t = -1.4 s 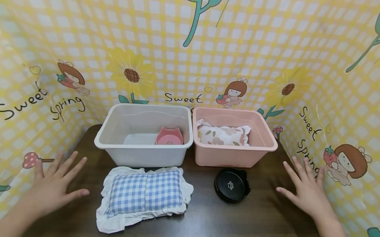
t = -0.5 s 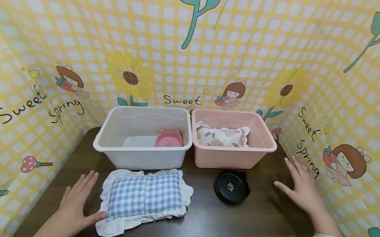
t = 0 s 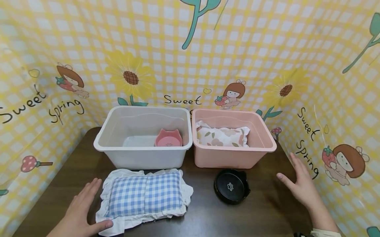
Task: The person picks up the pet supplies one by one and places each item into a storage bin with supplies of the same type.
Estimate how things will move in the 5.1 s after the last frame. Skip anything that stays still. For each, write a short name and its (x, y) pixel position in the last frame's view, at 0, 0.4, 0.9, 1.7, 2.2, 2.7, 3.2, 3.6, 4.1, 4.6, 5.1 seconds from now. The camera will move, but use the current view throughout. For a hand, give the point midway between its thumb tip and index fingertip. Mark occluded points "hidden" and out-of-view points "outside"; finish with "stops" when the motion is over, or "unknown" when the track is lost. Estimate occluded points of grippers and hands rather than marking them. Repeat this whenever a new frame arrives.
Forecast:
blue gingham pillow: (145, 196) (145, 196) (145, 196) (145, 196) (145, 194) (146, 193) (147, 193) (148, 193) (155, 198) (164, 200) (177, 191)
left hand: (101, 199) (106, 201) (110, 203) (112, 201) (112, 198) (114, 197) (113, 197) (112, 197) (114, 199) (119, 197) (124, 186)
right hand: (277, 162) (279, 154) (275, 140) (263, 137) stops

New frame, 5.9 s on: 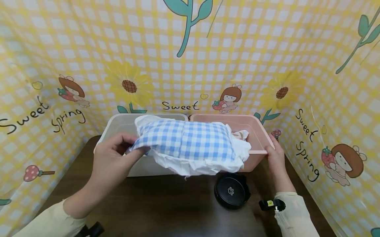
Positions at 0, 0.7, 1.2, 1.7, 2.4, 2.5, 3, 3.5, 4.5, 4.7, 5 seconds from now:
blue gingham pillow: (185, 144) (207, 116) (217, 119) (226, 114) (235, 117) (235, 118) (241, 130) (237, 134) (231, 136) stops
left hand: (139, 146) (163, 114) (182, 110) (193, 104) (207, 106) (208, 108) (216, 116) (217, 125) (211, 132) (210, 135) (211, 136)

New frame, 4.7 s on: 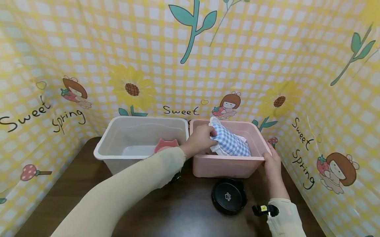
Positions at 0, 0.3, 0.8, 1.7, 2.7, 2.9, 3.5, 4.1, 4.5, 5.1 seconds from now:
left hand: (210, 139) (211, 140) (210, 141) (208, 143) (210, 143) (209, 146) (209, 157) (207, 175) (207, 178) (210, 183)

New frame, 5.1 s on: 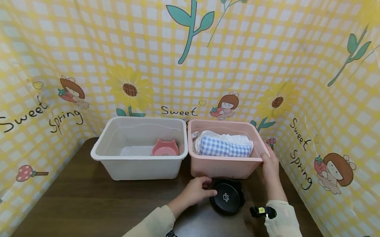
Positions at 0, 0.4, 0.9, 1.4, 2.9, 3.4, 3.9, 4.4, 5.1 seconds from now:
black pet bowl with paw print: (226, 196) (226, 197) (225, 198) (220, 199) (208, 203) (203, 202) (198, 203) (192, 195) (177, 168)
left hand: (208, 184) (210, 185) (208, 185) (207, 183) (198, 183) (193, 182) (188, 182) (181, 172) (167, 146)

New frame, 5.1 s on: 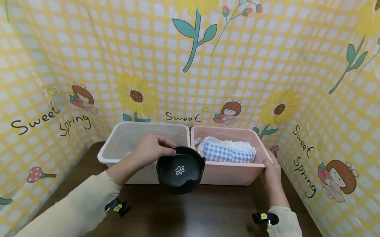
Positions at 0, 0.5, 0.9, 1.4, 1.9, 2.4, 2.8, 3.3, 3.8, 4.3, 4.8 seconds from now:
black pet bowl with paw print: (180, 170) (166, 146) (152, 130) (143, 128) (140, 135) (136, 145) (133, 151) (133, 155) stops
left hand: (171, 150) (155, 129) (142, 115) (133, 113) (134, 120) (132, 130) (131, 136) (131, 143) (133, 147) stops

